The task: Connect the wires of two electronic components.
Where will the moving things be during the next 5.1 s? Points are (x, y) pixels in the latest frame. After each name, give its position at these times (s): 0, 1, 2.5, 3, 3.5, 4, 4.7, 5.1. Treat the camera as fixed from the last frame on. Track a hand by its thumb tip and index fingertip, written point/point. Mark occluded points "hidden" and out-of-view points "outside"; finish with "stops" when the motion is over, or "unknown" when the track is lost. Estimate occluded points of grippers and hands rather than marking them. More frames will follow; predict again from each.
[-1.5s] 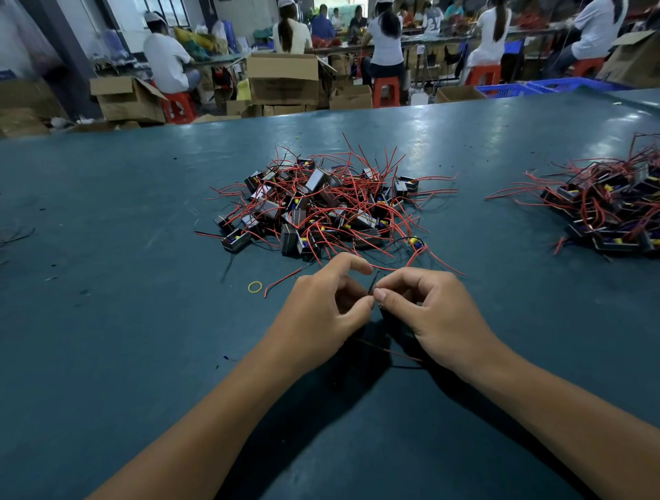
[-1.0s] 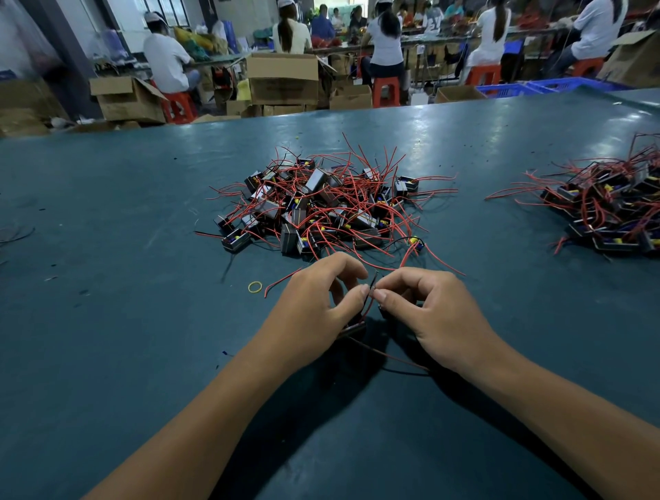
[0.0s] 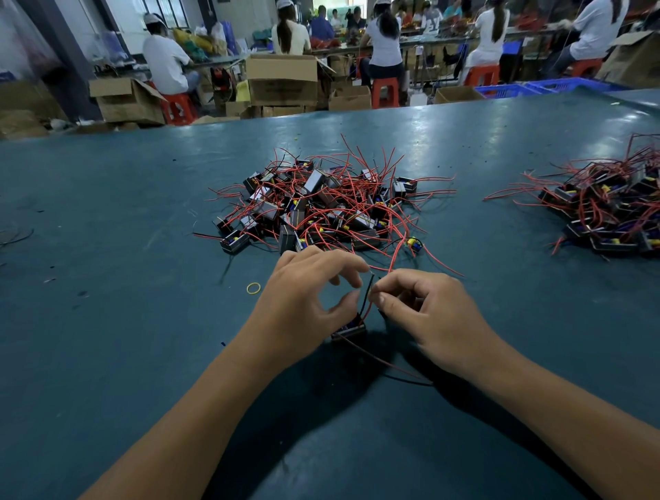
black component with red wires: (349, 328) (351, 326) (361, 316) (361, 315) (366, 308) (367, 307) (363, 312) (362, 314)
black component with red wires: hidden hidden (387, 292) (405, 292) (408, 289) (408, 289) (390, 291) (389, 294)
left hand: (357, 293)/(365, 269) (371, 289)/(360, 289) (373, 288)/(376, 275) (373, 277)/(364, 277) (376, 280)/(371, 295) (369, 280)/(368, 293) (374, 281)/(374, 260) (371, 282)/(367, 273)
right hand: (375, 298)/(374, 304) (373, 301)/(369, 302) (380, 286)/(379, 289) (380, 285)/(377, 291) (385, 280)/(383, 281) (384, 280)/(382, 283) stops

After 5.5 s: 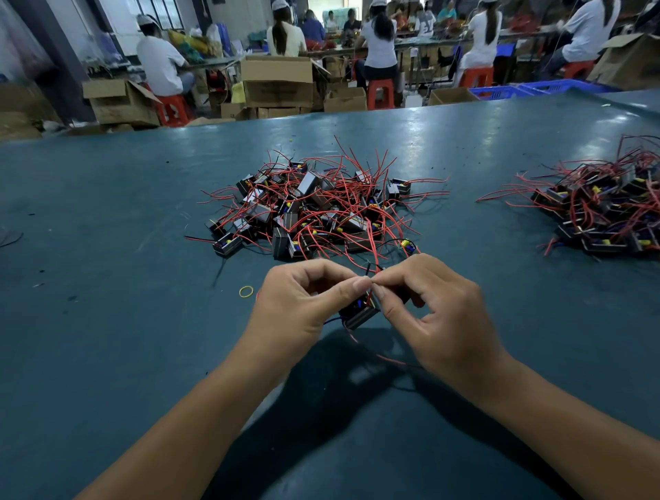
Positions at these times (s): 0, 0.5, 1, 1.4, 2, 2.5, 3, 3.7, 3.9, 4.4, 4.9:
black component with red wires: (360, 309) (362, 309) (363, 319) (360, 308) (355, 318) (343, 320) (333, 323) (360, 315) (369, 315) (569, 183) (548, 216)
black component with red wires: (399, 293) (397, 295) (404, 296) (388, 291) (381, 311) (378, 314) (380, 321) (383, 316) (392, 317) hidden hidden
thin blue sleeve tube: hidden hidden hidden hidden hidden (254, 307) (288, 319) (334, 335) (341, 337) (423, 280) (500, 225)
left hand: (367, 282)/(362, 290) (370, 285)/(364, 302) (379, 301)/(371, 292) (351, 296)/(348, 299) (362, 292)/(353, 293) (366, 302)/(364, 302) (351, 329)/(346, 315) (345, 302)/(352, 311) (350, 300)/(358, 306) (336, 284)/(343, 291) (281, 252)/(276, 225)
right hand: (379, 282)/(377, 285) (379, 282)/(378, 284) (381, 283)/(378, 287) (394, 276)/(391, 281) (378, 289)/(379, 294) (372, 293)/(375, 300) (379, 335)/(355, 271) (356, 326)/(363, 303) (361, 324)/(376, 302) (571, 181)/(592, 136) (355, 226)/(356, 214)

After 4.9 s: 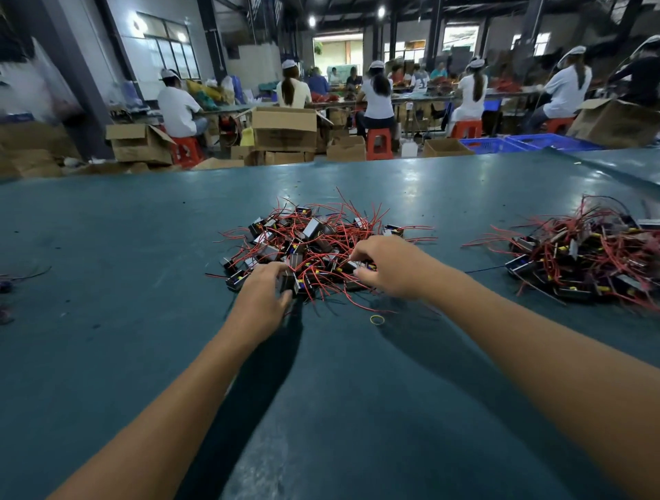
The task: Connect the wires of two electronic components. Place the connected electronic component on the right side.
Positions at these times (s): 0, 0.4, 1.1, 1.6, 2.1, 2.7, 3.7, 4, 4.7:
black component with yellow part and red wires: (286, 282) (276, 258) (348, 314) (343, 318) (324, 339) (309, 354) (309, 366) stops
black component with yellow part and red wires: (237, 279) (237, 279) (237, 279) (237, 279) (237, 279) (237, 279) (238, 278) (225, 235) (379, 296)
left hand: (289, 291)/(286, 267) (286, 265)/(278, 256) (337, 321)/(338, 298) (337, 321)/(328, 309) (317, 350)/(313, 333) (299, 361)/(299, 343) (244, 284)/(232, 281) (232, 242)/(223, 242) (375, 309)/(371, 289)
right hand: (355, 270)/(356, 259) (374, 314)/(369, 302) (368, 304)/(364, 308) (386, 296)/(388, 304) (374, 320)/(384, 326) (375, 335)/(379, 343) (370, 334)/(375, 341) (388, 301)/(386, 302) (387, 313)/(396, 281)

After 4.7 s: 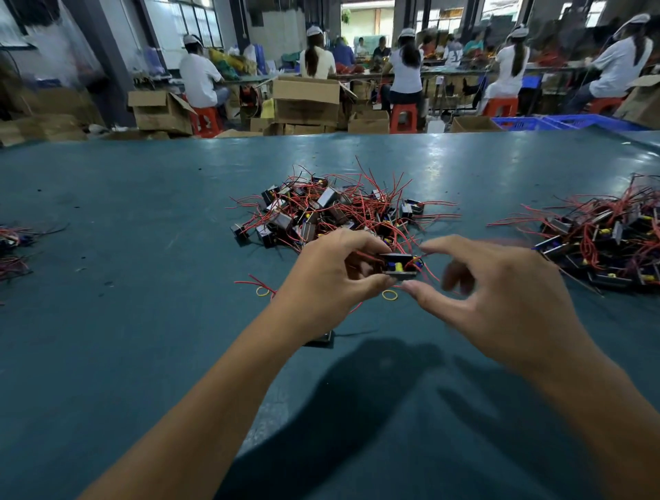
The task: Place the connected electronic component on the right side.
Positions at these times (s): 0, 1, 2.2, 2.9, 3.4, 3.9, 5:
black component with yellow part and red wires: (398, 266) (399, 282) (415, 317) (427, 323) (423, 312) (425, 315) (424, 322)
left hand: (393, 281)/(390, 259) (380, 270)/(382, 265) (350, 249)/(337, 248) (362, 309)/(355, 308) (360, 307)/(351, 313) (378, 305)/(376, 302) (337, 309)/(328, 306)
right hand: (407, 283)/(418, 250) (399, 299)/(397, 268) (409, 328)/(423, 304) (406, 297)/(412, 284) (393, 306)/(395, 304) (387, 313)/(390, 309) (390, 329)/(395, 329)

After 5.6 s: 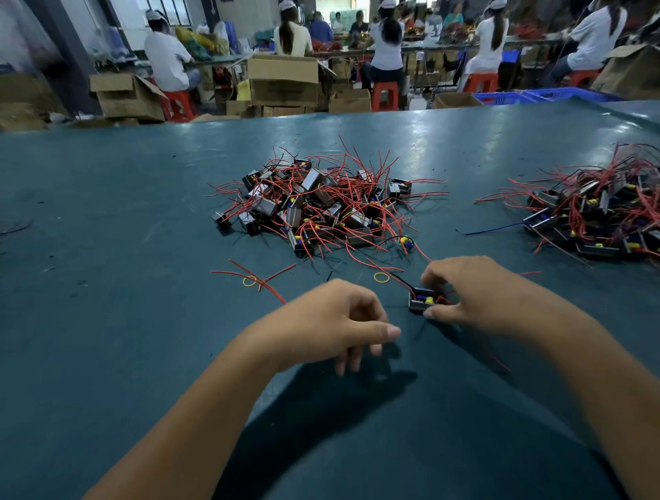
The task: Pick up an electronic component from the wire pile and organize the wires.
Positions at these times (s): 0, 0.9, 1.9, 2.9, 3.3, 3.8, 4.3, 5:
black component with yellow part and red wires: hidden hidden hidden (304, 321) (305, 318) (308, 324) (309, 322) (340, 317)
black component with yellow part and red wires: (426, 301) (415, 279) (412, 297) (407, 296) (400, 318) (398, 312) (398, 316) (399, 322)
left hand: (393, 333)/(380, 337) (387, 291)/(387, 294) (373, 303)/(385, 318) (316, 283)/(334, 286) (334, 288)/(329, 275) (346, 309)/(331, 288) (344, 323)/(333, 295) (357, 285)/(354, 292)
right hand: (420, 312)/(420, 285) (413, 291)/(415, 274) (387, 303)/(381, 296) (379, 289)/(390, 293) (374, 277)/(381, 289) (375, 279)/(370, 276) (372, 281)/(360, 259) (373, 274)/(368, 278)

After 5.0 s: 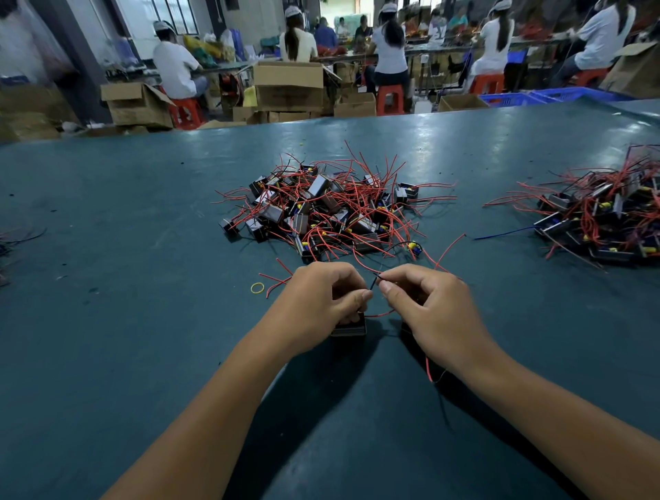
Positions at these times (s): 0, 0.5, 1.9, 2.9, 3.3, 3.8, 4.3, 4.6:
black component with yellow part and red wires: (349, 325) (355, 325) (356, 325) (357, 324) stops
left hand: (366, 292)/(363, 299) (370, 290)/(367, 300) (371, 280)/(372, 281) (375, 271)/(358, 286) (367, 284)/(364, 296) (365, 293)/(371, 291) (366, 290)/(370, 288) (360, 282)/(364, 278)
right hand: (382, 282)/(377, 285) (391, 277)/(383, 280) (375, 286)/(377, 290) (375, 293)/(373, 289) (372, 294)/(370, 293) (371, 295)/(371, 295) (377, 288)/(369, 292) (382, 297)/(384, 286)

